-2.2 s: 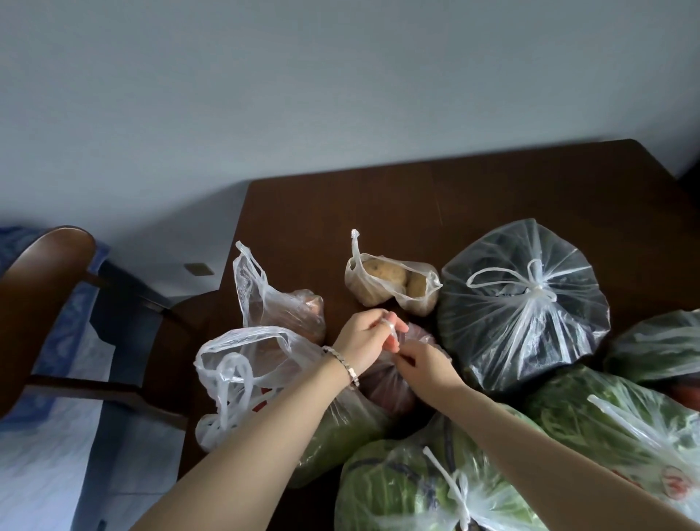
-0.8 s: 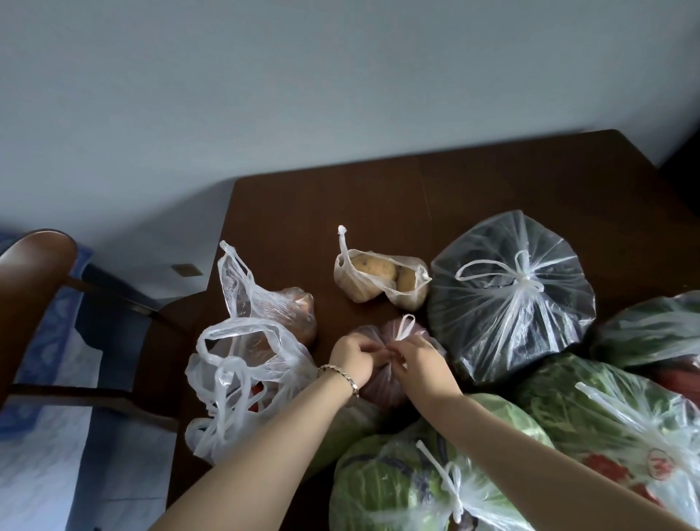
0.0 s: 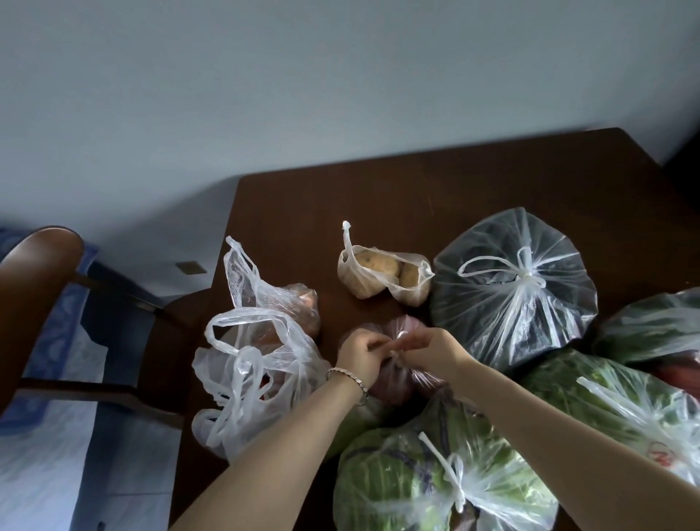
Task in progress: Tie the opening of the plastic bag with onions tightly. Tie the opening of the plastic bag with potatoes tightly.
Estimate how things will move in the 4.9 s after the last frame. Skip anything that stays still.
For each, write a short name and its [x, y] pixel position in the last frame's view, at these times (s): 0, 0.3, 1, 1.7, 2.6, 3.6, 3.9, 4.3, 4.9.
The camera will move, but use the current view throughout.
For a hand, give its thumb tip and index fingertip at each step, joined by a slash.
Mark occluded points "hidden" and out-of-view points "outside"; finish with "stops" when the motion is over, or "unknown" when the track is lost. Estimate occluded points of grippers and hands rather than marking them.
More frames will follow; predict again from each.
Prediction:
plastic bag of potatoes: [384, 274] [384, 274] [384, 272] [377, 293] [383, 297] [377, 301] [383, 299] [383, 299] [378, 293]
left hand: [392, 342]/[393, 341] [391, 346]/[388, 349] [361, 293]/[351, 279] [332, 258]/[332, 267] [384, 275]/[372, 263] [368, 273]/[366, 275] [379, 282]/[379, 280] [378, 281]/[378, 280] [344, 259]/[344, 259]
right hand: [398, 362]/[390, 354] [390, 356]/[390, 354] [413, 294]/[422, 280] [414, 260]/[421, 275] [384, 270]/[383, 265] [376, 285]/[367, 281] [391, 298]/[378, 286] [381, 286]/[381, 290] [392, 275]/[401, 282]

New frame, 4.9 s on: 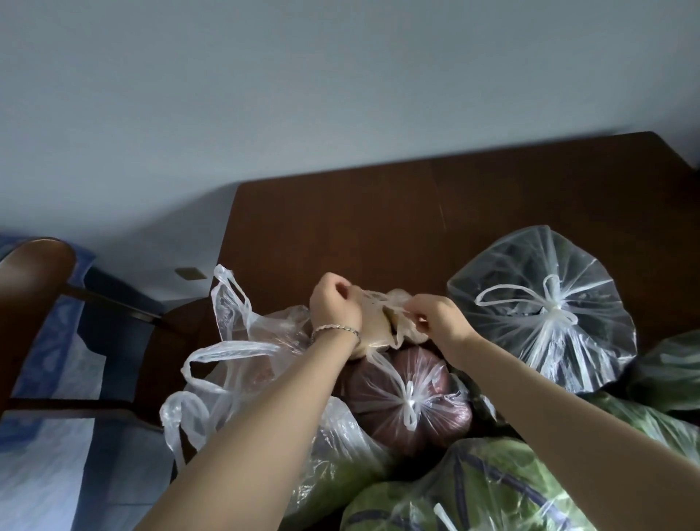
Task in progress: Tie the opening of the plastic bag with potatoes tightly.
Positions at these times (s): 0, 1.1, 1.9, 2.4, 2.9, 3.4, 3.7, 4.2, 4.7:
left hand: [347, 286]/[347, 285] [357, 286]/[391, 296] [382, 287]/[393, 289] [377, 317]/[376, 314] [386, 319]/[381, 318] [381, 315]/[382, 317] [385, 316]/[383, 317] [384, 323]/[378, 323] [382, 322]/[379, 324]
right hand: [401, 306]/[411, 317] [385, 315]/[378, 310] [382, 322]/[379, 335] [389, 314]/[386, 320] [387, 310]/[383, 316] [381, 322]/[396, 306] [389, 322]/[390, 316] [386, 327]/[380, 323] [384, 333]/[381, 320]

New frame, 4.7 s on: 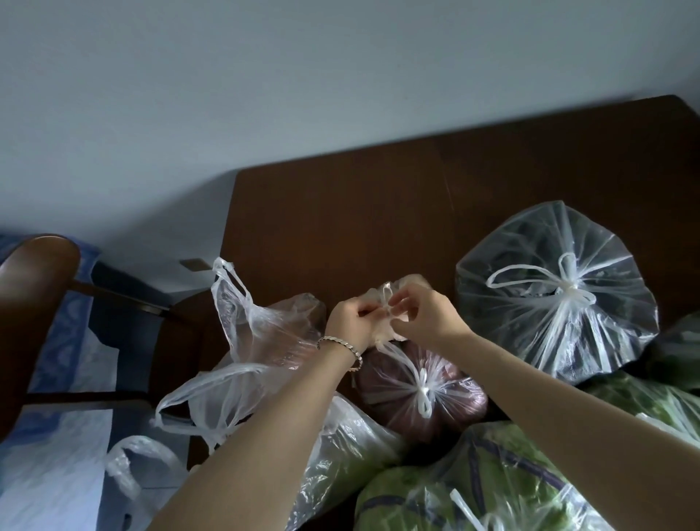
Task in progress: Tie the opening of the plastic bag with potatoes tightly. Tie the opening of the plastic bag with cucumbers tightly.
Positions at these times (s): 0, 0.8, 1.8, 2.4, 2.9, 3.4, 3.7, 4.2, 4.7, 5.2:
plastic bag of cucumbers: [342, 452] [342, 452] [310, 491] outside outside outside outside outside [332, 526] [322, 530]
left hand: [390, 308]/[387, 310] [389, 311]/[385, 310] [283, 345]/[267, 329] [179, 458]/[131, 493] [294, 484]/[260, 457] outside/[282, 505] outside [313, 384]/[341, 397] [332, 384]/[336, 424] [315, 426]/[285, 455]
right hand: [393, 319]/[389, 306] [398, 326]/[403, 328] [288, 400]/[291, 331] [353, 336]/[352, 363] [400, 325]/[395, 363] [440, 304]/[428, 360] [459, 319]/[446, 339] [363, 392]/[344, 403] [348, 417]/[335, 452] [306, 417]/[295, 415]

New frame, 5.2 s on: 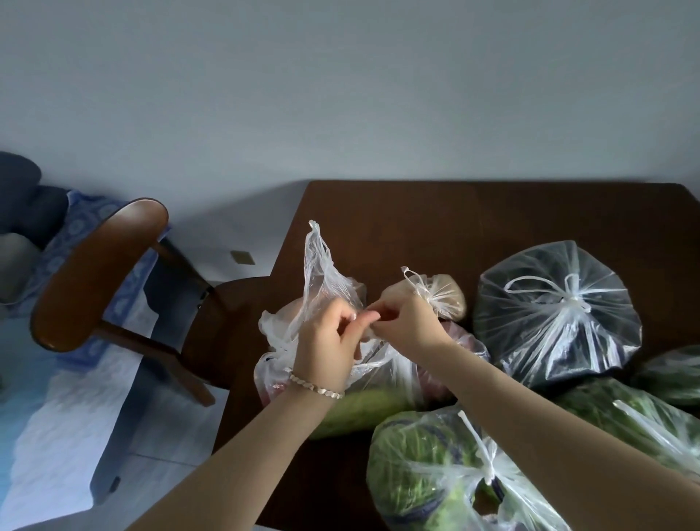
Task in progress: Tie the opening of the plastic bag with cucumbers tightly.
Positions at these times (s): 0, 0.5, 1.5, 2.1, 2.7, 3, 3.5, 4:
plastic bag of cucumbers: [365, 396] [365, 397] [359, 402] [362, 404] [355, 401] [356, 401] [349, 405] [358, 407]
left hand: [381, 311]/[356, 329] [370, 304]/[364, 330] [361, 369]/[345, 363] [395, 359]/[389, 381] [351, 326]/[366, 342] [357, 344]/[368, 346] [375, 338]/[393, 334] [384, 366]/[373, 374]
right hand: [365, 323]/[358, 320] [372, 326]/[382, 317] [412, 316]/[417, 334] [383, 308]/[383, 325] [389, 359]/[385, 361] [386, 339]/[378, 349] [363, 367]/[374, 376] [381, 346]/[384, 366]

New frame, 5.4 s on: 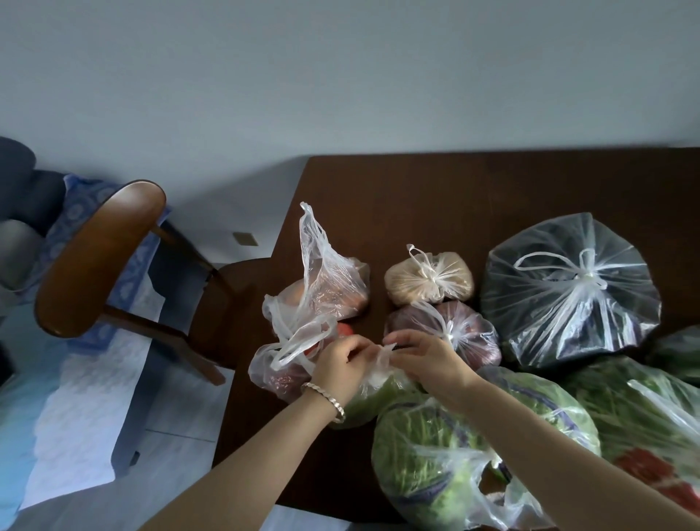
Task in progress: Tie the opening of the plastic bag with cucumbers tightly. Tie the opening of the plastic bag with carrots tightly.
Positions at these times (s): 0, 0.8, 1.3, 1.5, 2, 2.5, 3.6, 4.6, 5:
plastic bag of cucumbers: [369, 392] [377, 388] [350, 400] stops
small plastic bag of red vegetables: [290, 365] [290, 365] [255, 365] [236, 344] [253, 349] [291, 362] [296, 339] [292, 341] [296, 350]
left hand: [376, 343]/[375, 346] [364, 345]/[360, 342] [287, 346]/[275, 360] [290, 342]/[295, 352] [308, 345]/[292, 365] [303, 339]/[320, 326] [338, 322]/[324, 332] [322, 315]/[311, 322] [259, 338]/[266, 342]
right hand: [384, 360]/[381, 346] [413, 375]/[394, 364] [306, 324]/[296, 322] [312, 316]/[305, 334] [363, 307]/[367, 321] [369, 328]/[354, 335] [344, 303]/[338, 307] [342, 318]/[342, 322] [403, 344]/[401, 357]

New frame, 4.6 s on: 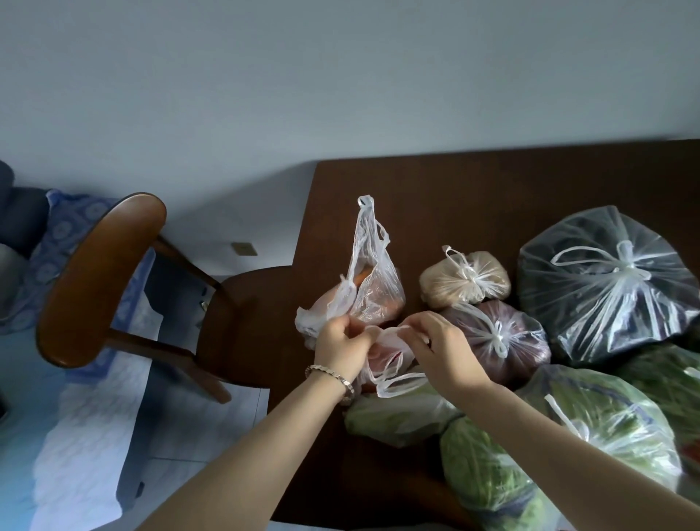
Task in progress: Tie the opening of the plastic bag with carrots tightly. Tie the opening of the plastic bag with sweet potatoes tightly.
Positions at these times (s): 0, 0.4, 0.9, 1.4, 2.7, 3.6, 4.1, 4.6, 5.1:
small plastic bag of red vegetables: [385, 357] [366, 365] [369, 359] [367, 366] [371, 368] [370, 365] [375, 362] [362, 362] [362, 362]
plastic bag of orange root vegetables: [359, 298] [359, 298] [359, 298] [359, 298] [359, 298] [359, 298] [359, 298] [346, 312] [372, 304]
left hand: [374, 325]/[366, 333] [298, 353]/[303, 357] [366, 300]/[396, 331] [369, 300]/[380, 326] [376, 347]/[376, 348] [377, 351]/[372, 356] [363, 348]/[361, 352] [310, 352]/[309, 361] [308, 280]/[301, 293]
right hand: [401, 326]/[400, 331] [456, 348]/[461, 362] [385, 293]/[381, 287] [373, 335]/[376, 351] [378, 358]/[368, 348] [378, 362]/[381, 362] [391, 384]/[393, 385] [329, 251]/[333, 266] [424, 275]/[437, 285]

